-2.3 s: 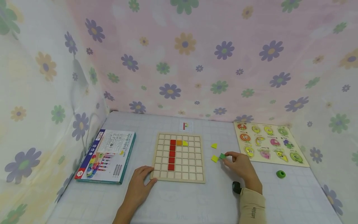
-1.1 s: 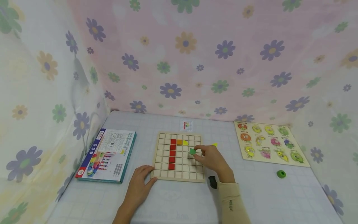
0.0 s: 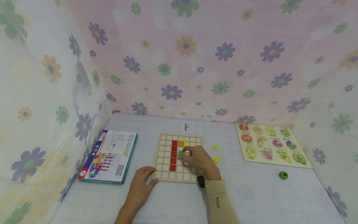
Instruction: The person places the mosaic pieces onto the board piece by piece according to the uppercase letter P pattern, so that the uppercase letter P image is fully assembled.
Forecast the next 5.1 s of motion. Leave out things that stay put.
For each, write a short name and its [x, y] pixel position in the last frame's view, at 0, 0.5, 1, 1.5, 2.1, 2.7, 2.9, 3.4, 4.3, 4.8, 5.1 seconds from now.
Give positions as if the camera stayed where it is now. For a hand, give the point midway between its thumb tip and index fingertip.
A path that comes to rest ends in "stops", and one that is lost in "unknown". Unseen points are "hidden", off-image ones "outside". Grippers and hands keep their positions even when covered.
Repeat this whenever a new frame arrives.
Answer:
right hand: [185, 156] [185, 155] [185, 154] [185, 155] [184, 156] [184, 156] [184, 156] [183, 155] [200, 149] [219, 148] [222, 149]

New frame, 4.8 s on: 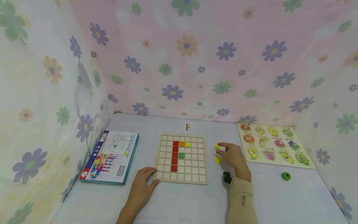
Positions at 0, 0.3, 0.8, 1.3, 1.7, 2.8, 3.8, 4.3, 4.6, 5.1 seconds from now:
yellow triangular mosaic tile: [217, 147] [217, 147] [216, 147] [215, 148] [215, 148] [216, 149] [210, 151] [210, 150] [210, 149] [200, 150]
right hand: [220, 148] [224, 150] [223, 153] [223, 153] [222, 149] [218, 150] [212, 152] [212, 152] [212, 150] [202, 152]

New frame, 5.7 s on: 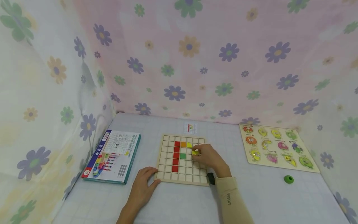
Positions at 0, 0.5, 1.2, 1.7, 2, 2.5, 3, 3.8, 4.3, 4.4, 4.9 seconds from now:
yellow square mosaic tile: [220, 162] [220, 162] [220, 162] [220, 162] [220, 162] hidden hidden [220, 161] [220, 160] [220, 160] [213, 155]
right hand: [195, 155] [190, 157] [190, 158] [192, 157] [192, 157] [196, 155] [215, 155] [223, 163] [224, 163] [224, 162] [217, 158]

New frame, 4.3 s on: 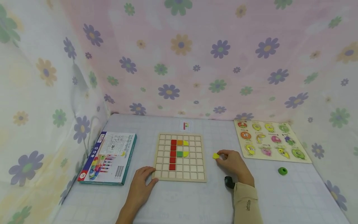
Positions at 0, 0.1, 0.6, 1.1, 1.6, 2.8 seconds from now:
yellow square mosaic tile: [216, 156] [216, 156] [209, 151] [194, 149] [188, 148] [185, 148]
right hand: [220, 159] [220, 158] [213, 154] [199, 150] [192, 149] [191, 149]

